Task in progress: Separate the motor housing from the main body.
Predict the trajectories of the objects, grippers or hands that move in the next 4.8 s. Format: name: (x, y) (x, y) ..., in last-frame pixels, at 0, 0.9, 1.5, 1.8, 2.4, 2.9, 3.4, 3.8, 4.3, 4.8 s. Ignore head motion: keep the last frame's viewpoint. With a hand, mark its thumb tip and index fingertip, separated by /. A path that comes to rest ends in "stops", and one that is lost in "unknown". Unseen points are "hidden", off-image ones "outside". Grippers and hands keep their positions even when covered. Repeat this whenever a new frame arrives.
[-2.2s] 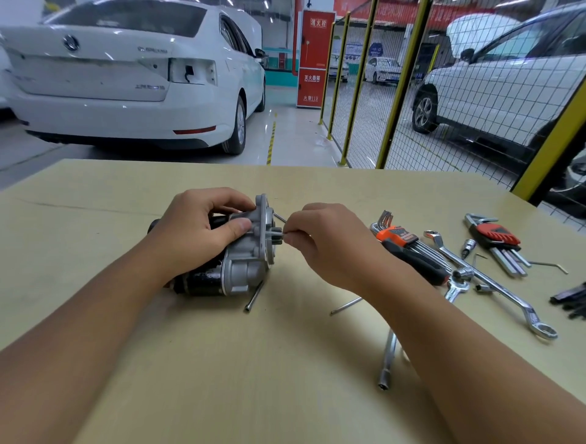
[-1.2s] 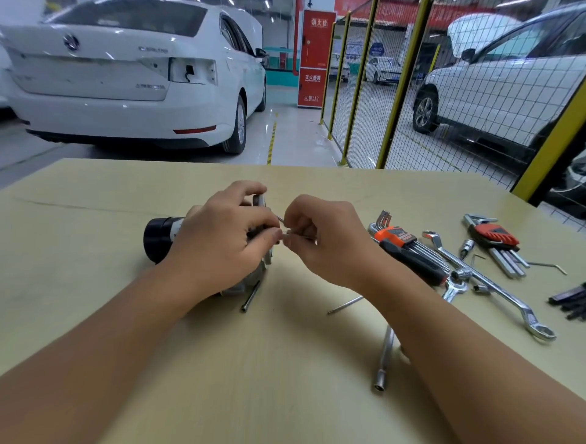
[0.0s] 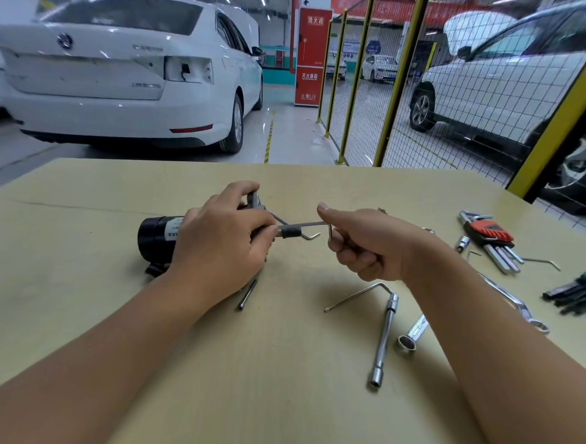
starter motor: (211, 245) (220, 249) (224, 256) stops
L-shaped hex key: (309, 224) (288, 231) (285, 239) (279, 237) (278, 238) (275, 236) (284, 235) (283, 236) (299, 236) (298, 240)
left hand: (272, 228)/(273, 230) (223, 209)/(229, 210) (241, 216)/(247, 209) (243, 220)/(247, 211) (242, 224)/(248, 210) (241, 221)/(247, 209) (244, 226)/(248, 210) (248, 239)/(244, 235) (246, 234)/(246, 234) (240, 236)/(242, 237)
right hand: (314, 207)/(337, 246) (301, 231)/(304, 240) (296, 240)/(297, 240) (288, 233)/(296, 244) (281, 236)/(291, 240) (279, 232)/(291, 236) (285, 239)/(283, 236) (285, 239)/(286, 239) (272, 238)/(272, 241) (273, 242)/(269, 240)

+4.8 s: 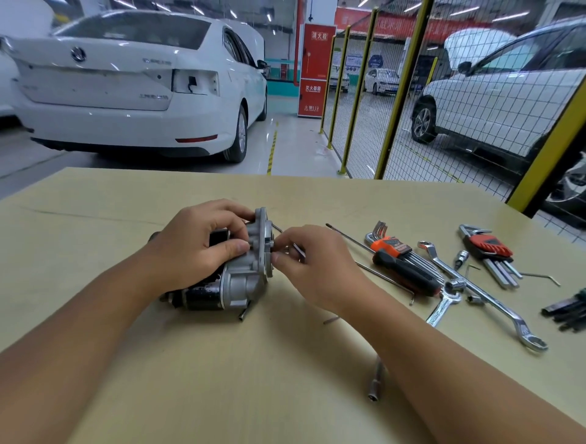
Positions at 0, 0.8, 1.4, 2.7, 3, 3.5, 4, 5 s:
right hand: (274, 253)/(270, 251) (273, 238)/(276, 252) (273, 245)/(274, 248) (275, 248)/(274, 247) (276, 242)/(276, 249) (276, 240)/(274, 247) (275, 247)/(274, 248) (276, 242)/(276, 248)

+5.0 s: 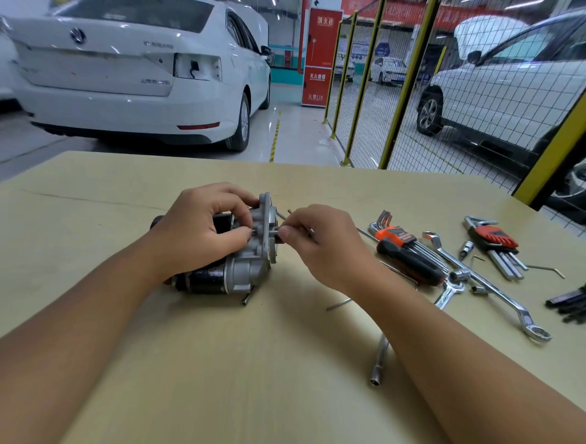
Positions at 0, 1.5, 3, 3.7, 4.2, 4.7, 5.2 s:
L-shaped hex key: (309, 230) (309, 230) (311, 229) (310, 229) (310, 229) (320, 233) (311, 270)
long steel bolt: (271, 233) (274, 233) (277, 233) (278, 233) (278, 234) (285, 235) (283, 296)
right hand: (281, 229)/(280, 235) (281, 233)/(281, 233) (283, 234)/(282, 232) (281, 236)/(284, 234) (279, 237)/(282, 235) (298, 234)/(296, 235) (297, 291)/(296, 289)

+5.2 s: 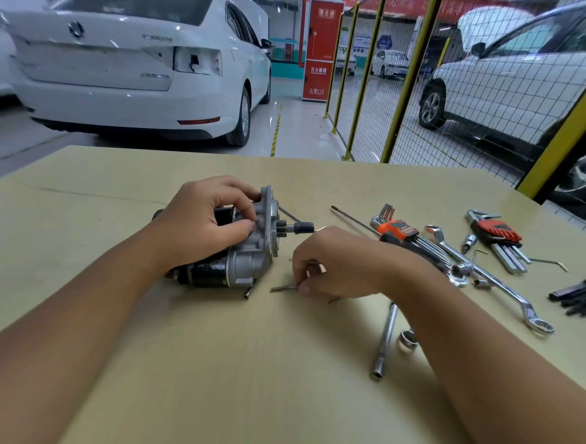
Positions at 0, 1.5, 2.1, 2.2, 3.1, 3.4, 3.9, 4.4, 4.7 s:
starter motor: (230, 248) (232, 237) (206, 226) (196, 228) (183, 222) (193, 230) (198, 231) (208, 236) (210, 239)
L-shaped hex key: (313, 264) (319, 232) (308, 243) (302, 247) (292, 263) (306, 261) (308, 241) (263, 240) (262, 243)
long steel bolt: (250, 289) (250, 289) (250, 289) (250, 289) (291, 295) (312, 289) (308, 285) stops
long steel bolt: (287, 288) (269, 312) (269, 312) (269, 312) (266, 262) (280, 264) (288, 268) stops
left hand: (249, 225)/(252, 226) (242, 275)/(269, 197) (208, 239)/(237, 197) (196, 222)/(225, 182) (212, 220)/(189, 171) (222, 226)/(215, 175) (233, 236)/(233, 182) (238, 226)/(244, 187) (237, 237)/(247, 190)
right hand: (300, 285)/(298, 283) (286, 242)/(298, 246) (278, 254)/(285, 254) (266, 265)/(272, 254) (283, 278)/(274, 280) (294, 272)/(287, 274) (294, 242)/(282, 245) (273, 244)/(269, 243) (269, 248)/(265, 248)

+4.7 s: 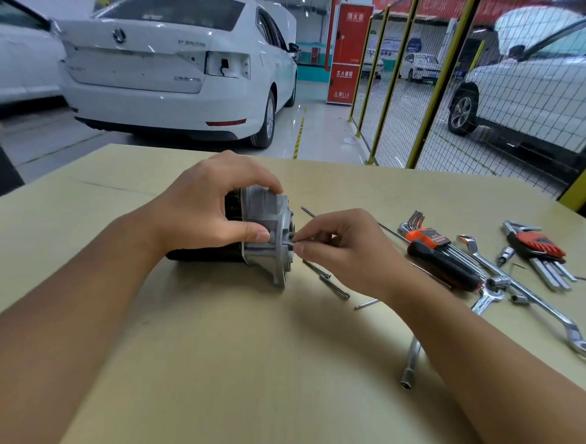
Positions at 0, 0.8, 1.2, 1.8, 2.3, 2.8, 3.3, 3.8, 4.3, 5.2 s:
L-shaped hex key: (291, 244) (296, 239) (297, 239) (319, 245) (314, 230) (326, 235) (325, 234) (321, 234) (321, 235) (327, 238)
left hand: (267, 236)/(279, 190) (272, 241)/(286, 193) (273, 239)/(287, 191) (273, 238)/(287, 193) (312, 244)/(309, 241) (299, 237)/(291, 240) (297, 233)/(294, 236) (297, 234)/(292, 236) (295, 234)/(294, 236) (296, 239)/(289, 240)
right hand: (297, 248)/(294, 248) (299, 243)/(305, 247) (297, 243)/(305, 249) (302, 244)/(306, 248) (317, 228)/(325, 233) (343, 259)/(338, 255) (332, 242)/(343, 249) (327, 221)/(357, 255) (327, 227)/(348, 239) (339, 216)/(344, 248)

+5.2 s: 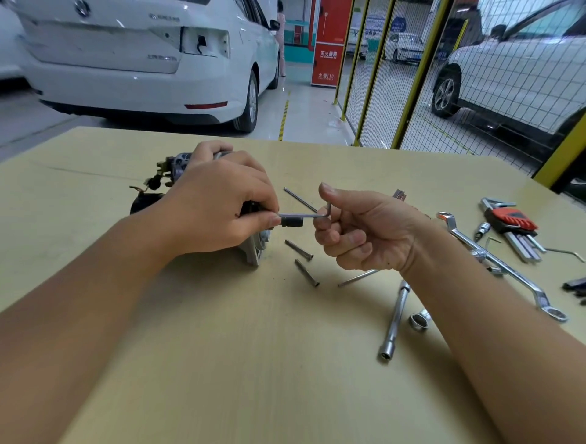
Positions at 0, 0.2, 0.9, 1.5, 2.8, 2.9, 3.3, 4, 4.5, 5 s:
L-shaped hex key: (308, 215) (303, 216) (298, 211) (295, 211) (287, 214) (284, 216) (284, 211) (277, 215) (288, 211) (279, 212)
left hand: (277, 218)/(271, 220) (275, 218)/(269, 218) (273, 215)/(269, 218) (273, 215)/(270, 215) (223, 146)/(219, 166) (222, 146)/(218, 165) stops
right hand: (320, 191)/(325, 225) (316, 209)/(323, 228) (311, 221)/(330, 217) (303, 201)/(332, 227) (304, 192)/(319, 223) (300, 208)/(318, 230) (304, 221)/(314, 225) (294, 215)/(300, 222) (307, 175)/(277, 223) (301, 219)/(288, 210)

